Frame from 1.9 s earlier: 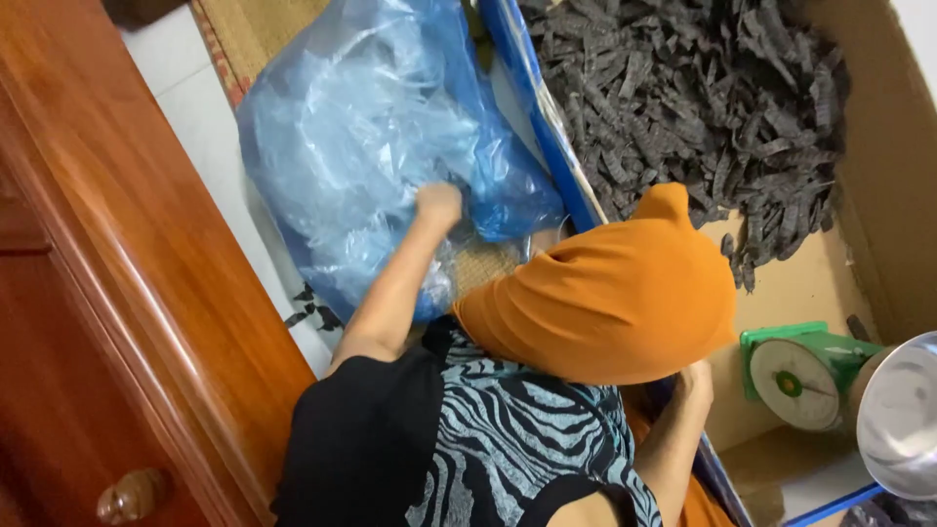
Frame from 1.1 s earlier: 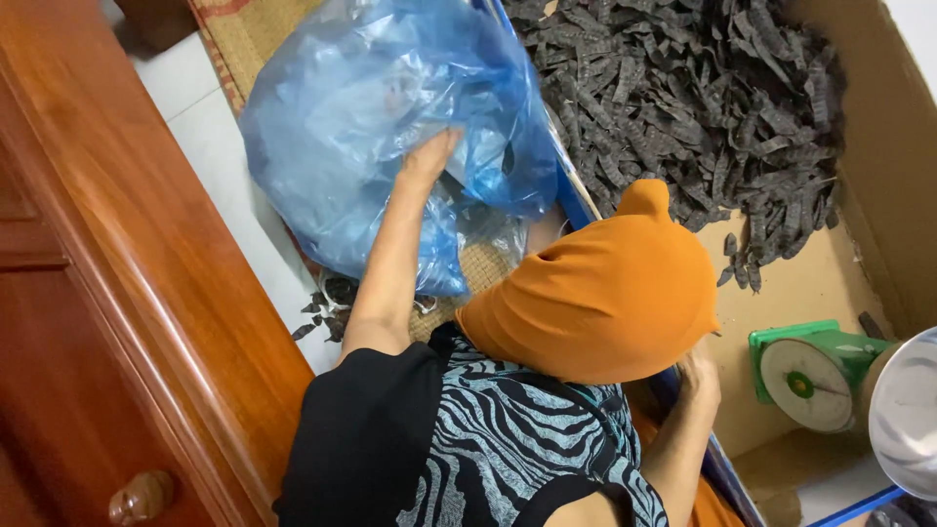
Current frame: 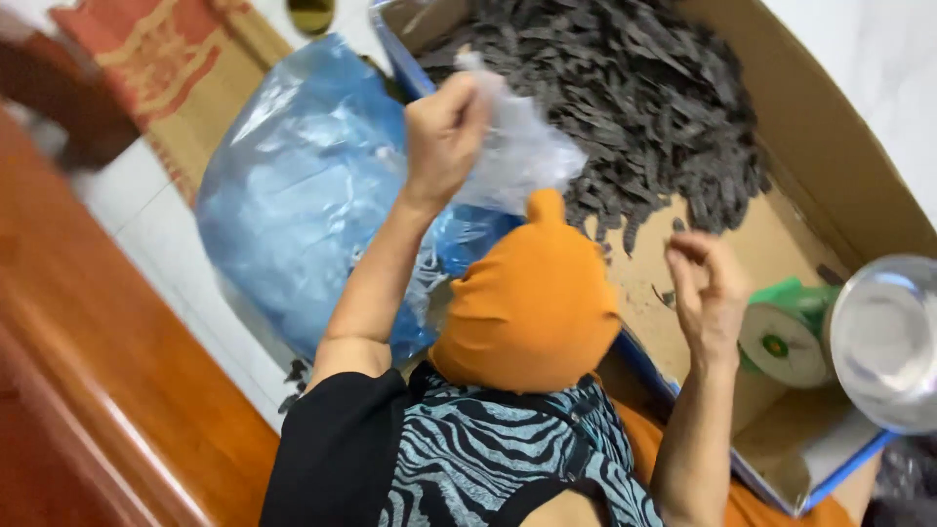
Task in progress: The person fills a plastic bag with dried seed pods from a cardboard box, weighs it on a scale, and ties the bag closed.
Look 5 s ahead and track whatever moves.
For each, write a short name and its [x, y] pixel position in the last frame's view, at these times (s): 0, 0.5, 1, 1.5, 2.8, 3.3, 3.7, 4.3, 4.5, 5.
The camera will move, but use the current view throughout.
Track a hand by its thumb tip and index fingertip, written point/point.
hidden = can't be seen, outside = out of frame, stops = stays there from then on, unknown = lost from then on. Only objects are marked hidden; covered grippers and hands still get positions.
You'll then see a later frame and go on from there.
small clear plastic bag: [515, 149] [640, 203] [617, 231] [587, 219] [593, 247] [619, 214] [624, 167] [561, 67] [580, 88] [576, 80]
left hand: [486, 91]/[488, 92] [631, 162]/[625, 165] [613, 245]/[644, 221] [542, 178]/[554, 173] [556, 220]/[582, 211] [575, 179]/[613, 150] [582, 158]/[618, 100] [523, 91]/[529, 49] [540, 104]/[549, 59] [540, 90]/[528, 64]
right hand: [673, 254]/[679, 241] [651, 210]/[693, 198] [598, 243]/[634, 187] [628, 276]/[625, 271] [515, 174]/[484, 125] [625, 193]/[606, 164] [642, 180]/[644, 165] [642, 186]/[669, 163] [617, 176]/[633, 156] [637, 186]/[638, 184]

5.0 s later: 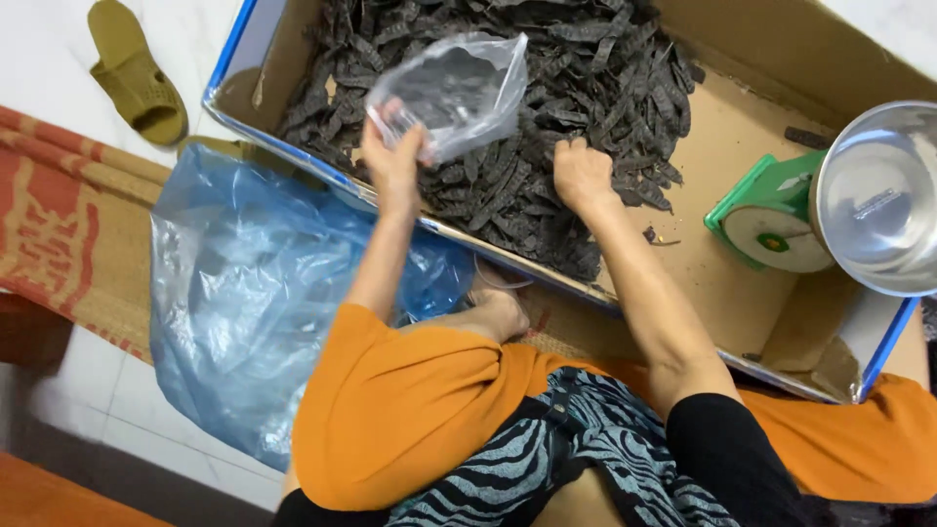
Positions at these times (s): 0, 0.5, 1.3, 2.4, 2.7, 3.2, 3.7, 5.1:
small clear plastic bag: [451, 97] [457, 102] [471, 121] [500, 148] [504, 154] [481, 149] [486, 148] [478, 144]
handful of dried seed pods: hidden hidden [613, 156] [637, 121] [617, 44] [477, 155] hidden hidden
left hand: [420, 126]/[396, 103] [420, 130]/[395, 105] [436, 141]/[413, 108] [462, 168]/[443, 107] [470, 169]/[446, 105] [455, 177]/[425, 100] [455, 168]/[413, 103] [451, 168]/[419, 108]
right hand: [565, 156]/[566, 151] [537, 171]/[549, 157] [611, 167]/[622, 161] [633, 111]/[649, 97] [578, 57]/[587, 43] [487, 178]/[496, 126] [595, 186]/[623, 192] [592, 206]/[616, 195]

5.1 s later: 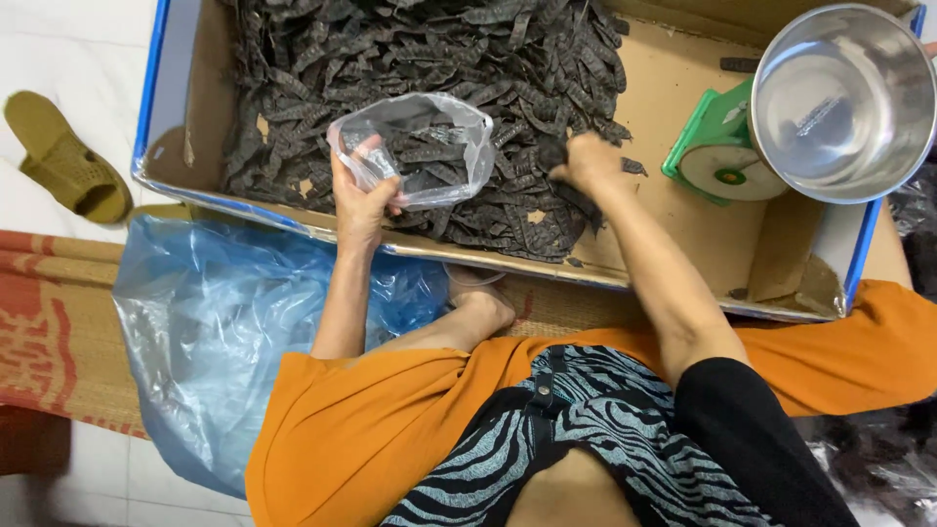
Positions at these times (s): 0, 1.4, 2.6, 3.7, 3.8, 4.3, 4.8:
small clear plastic bag: [416, 149] [414, 150] [418, 172] [428, 170] stops
handful of dried seed pods: [571, 181] [608, 160] [435, 117] hidden hidden hidden hidden
handful of dried seed pods: hidden hidden hidden [612, 192] [603, 187] [608, 156] [620, 139]
right hand: [552, 178]/[574, 161] [601, 139]/[595, 137] [418, 145]/[430, 114] [611, 218]/[630, 191] [614, 211]/[623, 194] [624, 172]/[623, 156] [632, 157]/[636, 145]

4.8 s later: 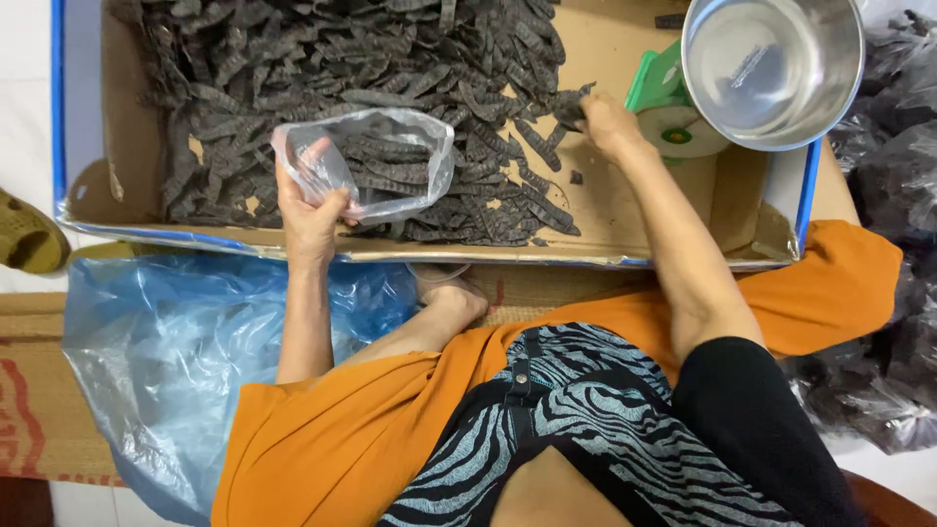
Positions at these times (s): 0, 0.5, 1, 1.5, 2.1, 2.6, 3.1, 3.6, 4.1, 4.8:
handful of dried seed pods: [568, 108] [539, 155] [580, 149] [545, 123] [380, 162] hidden hidden hidden hidden hidden
handful of dried seed pods: hidden hidden hidden hidden hidden hidden hidden hidden [492, 216] [438, 82]
right hand: [582, 126]/[584, 113] [545, 146]/[549, 126] [577, 130]/[600, 125] [538, 112]/[547, 95] [389, 150]/[373, 111] [533, 209]/[526, 185] [502, 176]/[496, 164] [517, 177]/[514, 170] [478, 216]/[484, 190] [429, 127]/[423, 111]

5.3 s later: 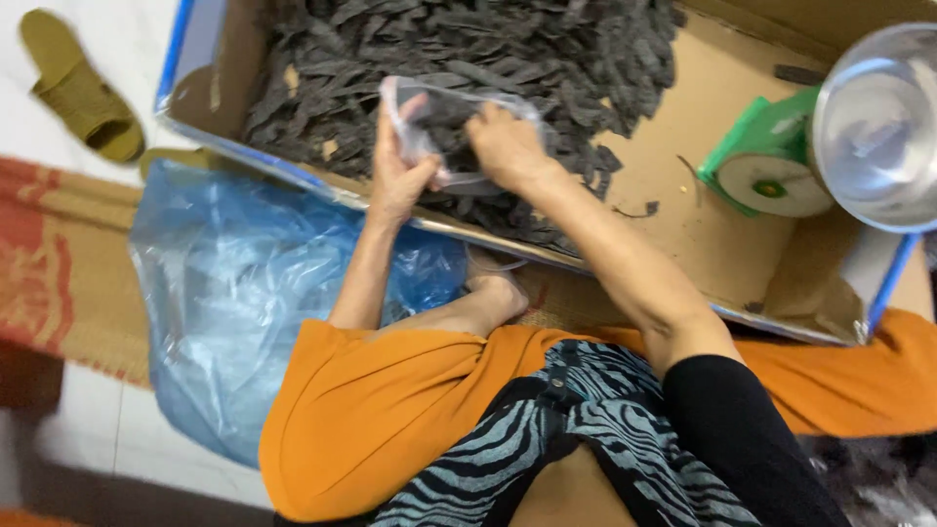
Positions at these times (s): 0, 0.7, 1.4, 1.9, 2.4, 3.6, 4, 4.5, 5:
handful of dried seed pods: hidden hidden [562, 182] [605, 122] [467, 127] hidden hidden hidden hidden
handful of dried seed pods: hidden hidden hidden hidden hidden hidden hidden [543, 205] [555, 91]
left hand: [433, 160]/[385, 83] [423, 156]/[377, 89] [426, 158]/[379, 89] [432, 158]/[387, 84] [425, 157]/[379, 86] [431, 160]/[387, 87] [431, 162]/[383, 89] [428, 159]/[375, 80] [437, 180]/[376, 96]
right hand: [485, 147]/[480, 132] [578, 155]/[610, 126] [563, 188]/[560, 163] [596, 151]/[589, 135] [484, 151]/[478, 111] [591, 178]/[584, 172] [559, 220]/[558, 175] [552, 216]/[548, 193] [552, 116]/[554, 85]

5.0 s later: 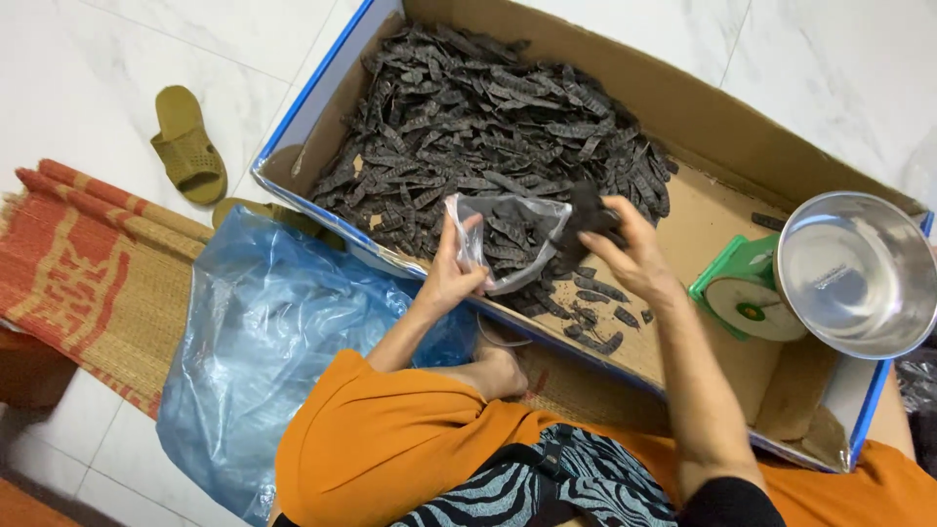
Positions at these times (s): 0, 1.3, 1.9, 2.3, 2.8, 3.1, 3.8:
handful of dried seed pods: hidden hidden hidden hidden [569, 227] [619, 239] hidden
left hand: [480, 271]/[446, 199] [457, 282]/[439, 213] [468, 240]/[447, 197] [465, 245]/[471, 231] [464, 250]/[467, 221] stops
right hand: [584, 238]/[588, 215] [522, 347]/[496, 331] [528, 270]/[531, 252] [579, 247]/[576, 245] [562, 245]/[561, 235] [623, 251]/[621, 243] [554, 242]/[572, 222]

